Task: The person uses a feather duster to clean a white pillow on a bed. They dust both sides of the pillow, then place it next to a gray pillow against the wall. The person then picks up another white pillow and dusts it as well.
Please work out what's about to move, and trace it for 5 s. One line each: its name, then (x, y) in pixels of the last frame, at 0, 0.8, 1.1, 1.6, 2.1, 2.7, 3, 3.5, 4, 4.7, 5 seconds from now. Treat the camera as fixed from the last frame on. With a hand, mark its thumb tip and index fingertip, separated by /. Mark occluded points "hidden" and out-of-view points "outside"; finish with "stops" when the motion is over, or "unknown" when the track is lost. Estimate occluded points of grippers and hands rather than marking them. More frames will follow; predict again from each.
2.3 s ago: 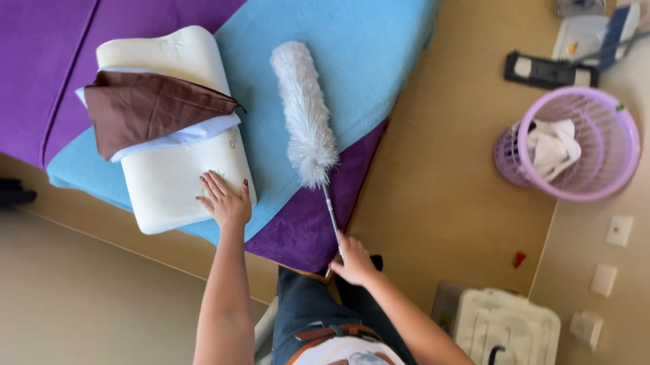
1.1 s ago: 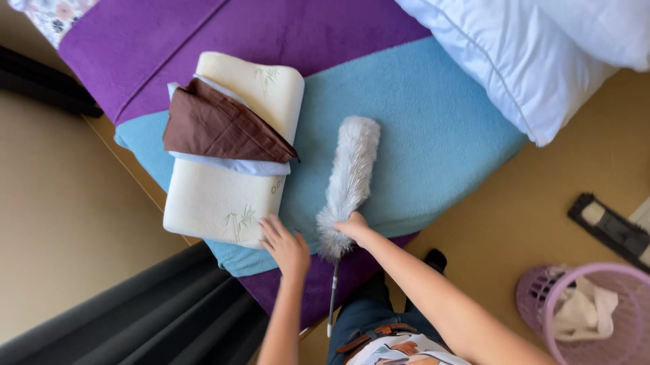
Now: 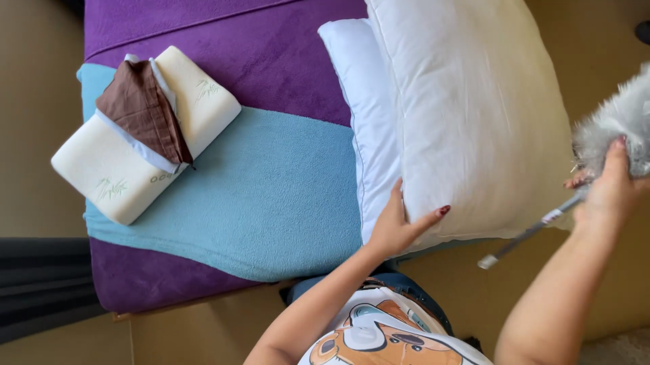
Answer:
gray feather duster: (620, 132) (585, 195) (440, 110) (350, 156) (258, 172) (501, 133) (294, 283) (400, 160) (429, 153) (273, 288) (436, 104)
off-white pillow: (472, 112) (460, 124) (393, 137) (422, 139) (333, 189) (338, 192) (348, 180) (314, 195) (312, 211) (323, 188) (319, 197)
left hand: (437, 213)/(404, 176) (302, 105)/(301, 79) (240, 210)/(229, 213) (356, 240)/(366, 245) (221, 278)/(240, 290) (263, 285)/(274, 298) (269, 290)/(277, 302) (245, 293)/(222, 299) (242, 285)/(211, 291) (240, 282)/(213, 285) (239, 280)/(212, 282)
right hand: (612, 142)/(613, 144) (579, 142)/(585, 122) (431, 177)/(426, 170) (350, 202)/(355, 203) (326, 270)/(324, 256) (473, 191)/(476, 196) (360, 280)/(354, 268) (399, 225)/(406, 224) (460, 207)/(472, 222) (323, 266)/(331, 262) (463, 145)/(481, 155)

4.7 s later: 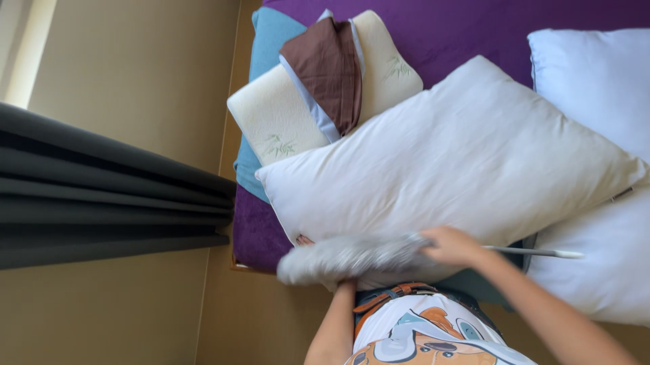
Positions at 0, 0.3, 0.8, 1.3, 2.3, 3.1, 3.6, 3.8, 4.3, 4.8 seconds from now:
gray feather duster: (361, 258) (574, 107) (364, 233) (471, 135) (328, 300) (352, 194) (403, 211) (585, 138) (489, 166) outside
off-white pillow: (447, 172) (441, 181) (439, 166) (423, 184) (451, 183) (432, 185) (453, 192) (437, 202) (444, 208) (457, 197)
left hand: (328, 243)/(302, 240) (330, 242)/(303, 237) (328, 239)/(297, 242) (323, 245)/(296, 241) (356, 321)/(347, 319) (336, 287)/(356, 279) (331, 287)/(340, 282) (338, 268)/(322, 264) (367, 251)/(337, 241) (366, 237)/(340, 228)
right hand: (421, 251)/(426, 248) (593, 161)/(609, 176) (440, 235)/(444, 229) (491, 204)/(499, 206) (382, 289)/(384, 279) (410, 252)/(412, 243) (479, 246)/(475, 236) (573, 201)/(577, 201) (539, 226)/(545, 227) outside

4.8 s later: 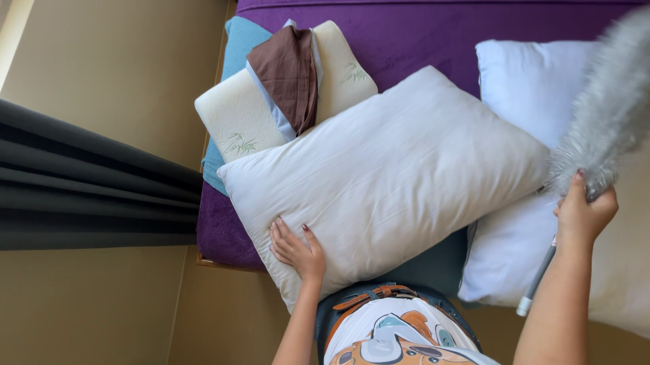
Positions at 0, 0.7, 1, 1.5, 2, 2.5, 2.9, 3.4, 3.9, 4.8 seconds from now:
gray feather duster: (607, 117) (496, 64) (489, 65) (511, 49) (640, 33) (432, 116) (409, 202) (381, 189) (597, 103) (487, 43)
off-white pillow: (381, 182) (397, 163) (389, 160) (365, 133) (412, 122) (398, 156) (420, 158) (410, 156) (403, 157) (409, 149)
left hand: (306, 229)/(279, 220) (295, 130)/(277, 139) (309, 134)/(293, 147) (285, 95)/(292, 117) (374, 220)/(368, 219) (283, 241)/(286, 242) (320, 259)/(308, 258) (328, 237)/(286, 241) (325, 235)/(279, 238) (337, 235)/(291, 240)
right hand: (581, 177)/(586, 176) (518, 123)/(528, 114) (505, 111)/(530, 109) (520, 110)/(534, 112) (575, 90)/(584, 83) (454, 204)/(460, 207) (459, 230)/(464, 232) (420, 242)/(428, 244) (565, 166)/(571, 179) (491, 104)/(502, 117)

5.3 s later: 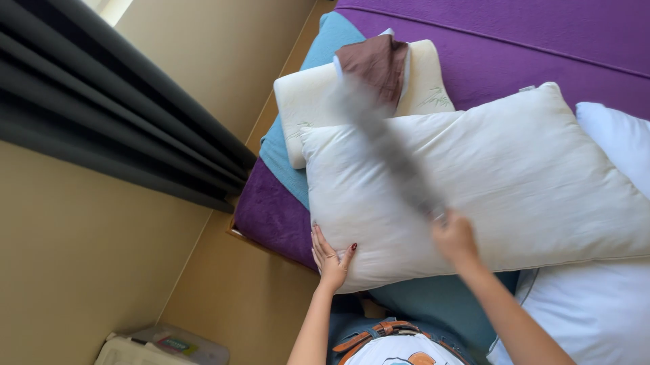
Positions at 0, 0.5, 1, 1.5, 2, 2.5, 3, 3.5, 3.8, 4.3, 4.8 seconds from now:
gray feather duster: (394, 157) (382, 164) (397, 190) (372, 219) (386, 260) (456, 242) outside (450, 220) (326, 222) (296, 171) (239, 93)
off-white pillow: (477, 193) (473, 177) (481, 180) (466, 188) (479, 191) (466, 195) (429, 206) (434, 214) (443, 213) (454, 196) (454, 196)
left hand: (353, 246)/(313, 227) (342, 284)/(344, 289) (327, 281)/(336, 277) (292, 278)/(329, 279) (299, 260)/(329, 265) (331, 250)/(334, 255) (297, 252)/(295, 253) (285, 256)/(286, 258) (281, 261)/(282, 262) (285, 262)/(289, 244) (260, 161)/(253, 152)
right hand: (424, 225)/(426, 225) (423, 223)/(422, 221) (436, 259)/(439, 258) (427, 290)/(427, 280) (450, 320)/(449, 310) (465, 308)/(464, 309) (574, 333)/(559, 350) (450, 289)/(448, 294) (357, 291)/(357, 288) (306, 254)/(315, 246) (387, 211)/(411, 182)

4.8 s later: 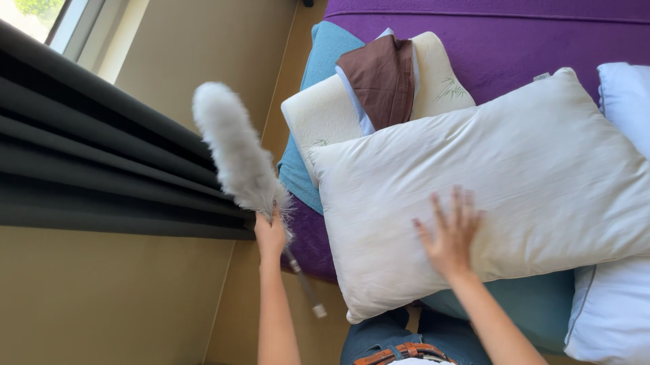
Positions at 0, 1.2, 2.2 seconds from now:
gray feather duster: (244, 162) (281, 144) (281, 144)
brown and pale blue pillowcases: (379, 79) (366, 85) outside
left hand: (277, 208)/(268, 201) (362, 119)/(337, 119) outside
right hand: (411, 230)/(427, 198) (431, 219)/(445, 197) (422, 219)/(419, 206)

